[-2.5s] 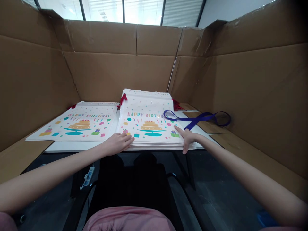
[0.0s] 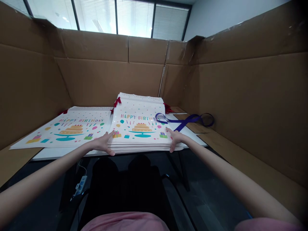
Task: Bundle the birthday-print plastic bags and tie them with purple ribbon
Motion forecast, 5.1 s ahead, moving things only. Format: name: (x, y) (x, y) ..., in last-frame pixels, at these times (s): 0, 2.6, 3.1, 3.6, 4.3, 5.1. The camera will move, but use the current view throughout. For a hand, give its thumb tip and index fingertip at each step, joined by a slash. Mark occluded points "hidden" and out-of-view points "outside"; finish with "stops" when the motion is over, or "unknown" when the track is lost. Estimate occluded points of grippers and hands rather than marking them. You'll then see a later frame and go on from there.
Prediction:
stack of birthday-print plastic bags: (140, 123) (139, 127) (140, 130) (139, 126) stops
left hand: (115, 152)/(114, 130) (113, 102)/(118, 104) unknown
right hand: (171, 152)/(168, 127) (156, 107)/(161, 110) (156, 107)/(164, 109) stops

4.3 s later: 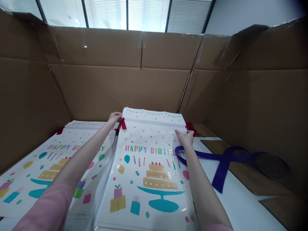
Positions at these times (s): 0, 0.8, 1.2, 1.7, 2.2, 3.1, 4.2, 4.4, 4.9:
stack of birthday-print plastic bags: (153, 162) (153, 162) (153, 162) (153, 162) (150, 162) (151, 164) (172, 176) (177, 179) (181, 179)
left hand: (123, 114)/(123, 116) (125, 114)/(123, 119) (125, 114)/(123, 118) (124, 114)/(122, 117) (161, 169)/(162, 170) (181, 155)/(178, 163) outside/(226, 230) outside/(229, 228) outside
right hand: (176, 131)/(187, 131) (176, 131)/(188, 132) (176, 131)/(188, 132) (176, 131)/(188, 132) (176, 131)/(188, 132) (194, 136)/(200, 134) outside/(223, 220) outside/(226, 217) outside/(232, 222)

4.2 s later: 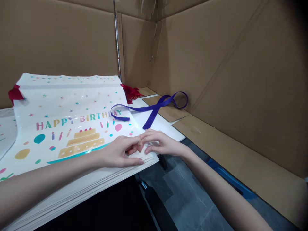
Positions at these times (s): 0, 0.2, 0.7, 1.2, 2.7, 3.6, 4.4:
stack of birthday-print plastic bags: (77, 130) (81, 130) (87, 129) (90, 128) (93, 128) stops
left hand: (144, 163)/(137, 153) (143, 160)/(139, 151) (138, 151)/(142, 154) (139, 152)/(144, 149) (141, 158)/(143, 153) (138, 151)/(144, 148) (140, 155)/(141, 151)
right hand: (145, 154)/(138, 148) (144, 151)/(139, 144) (150, 155)/(144, 146) (151, 144)/(149, 140) (149, 149)/(146, 142) (150, 144)/(149, 138) (146, 149)/(144, 143)

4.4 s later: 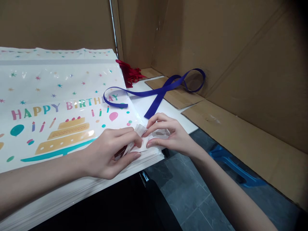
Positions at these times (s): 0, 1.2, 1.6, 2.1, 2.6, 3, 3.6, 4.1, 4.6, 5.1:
left hand: (137, 154)/(139, 149) (136, 151)/(143, 149) (135, 149)/(143, 145) (140, 160)/(140, 150) (135, 150)/(143, 148) (133, 149)/(145, 145) (137, 153)/(144, 145) (140, 163)/(142, 149) (133, 149)/(148, 146) (135, 151)/(144, 145)
right hand: (145, 145)/(144, 136) (150, 150)/(145, 138) (151, 142)/(151, 132) (147, 148)/(144, 136) (149, 149)/(145, 137) (150, 144)/(150, 134) (148, 142)/(149, 133) (145, 151)/(143, 138) (150, 152)/(145, 137) (149, 147)/(147, 132)

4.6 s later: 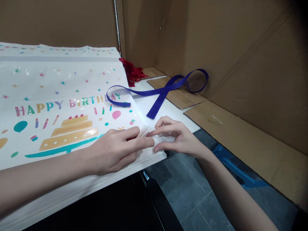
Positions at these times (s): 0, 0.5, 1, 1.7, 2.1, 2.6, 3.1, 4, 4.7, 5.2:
left hand: (137, 147)/(152, 144) (139, 150)/(148, 144) (142, 155)/(146, 147) (140, 151)/(147, 146) (140, 153)/(146, 148) (138, 150)/(149, 146) (138, 150)/(149, 146) (138, 150)/(149, 147) (137, 149)/(151, 144) (143, 159)/(149, 147)
right hand: (154, 151)/(148, 136) (153, 146)/(150, 131) (150, 146)/(149, 131) (150, 146)/(155, 129) (150, 148)/(157, 133) (151, 148)/(158, 133) (152, 148)/(158, 133) (150, 148)/(157, 133) (150, 146)/(157, 133) (148, 145)/(156, 132)

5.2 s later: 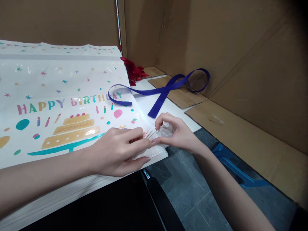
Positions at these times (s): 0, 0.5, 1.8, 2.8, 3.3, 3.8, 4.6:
left hand: (145, 157)/(151, 145) (143, 155)/(148, 147) (141, 151)/(152, 145) (143, 154)/(149, 146) (142, 151)/(147, 145) stops

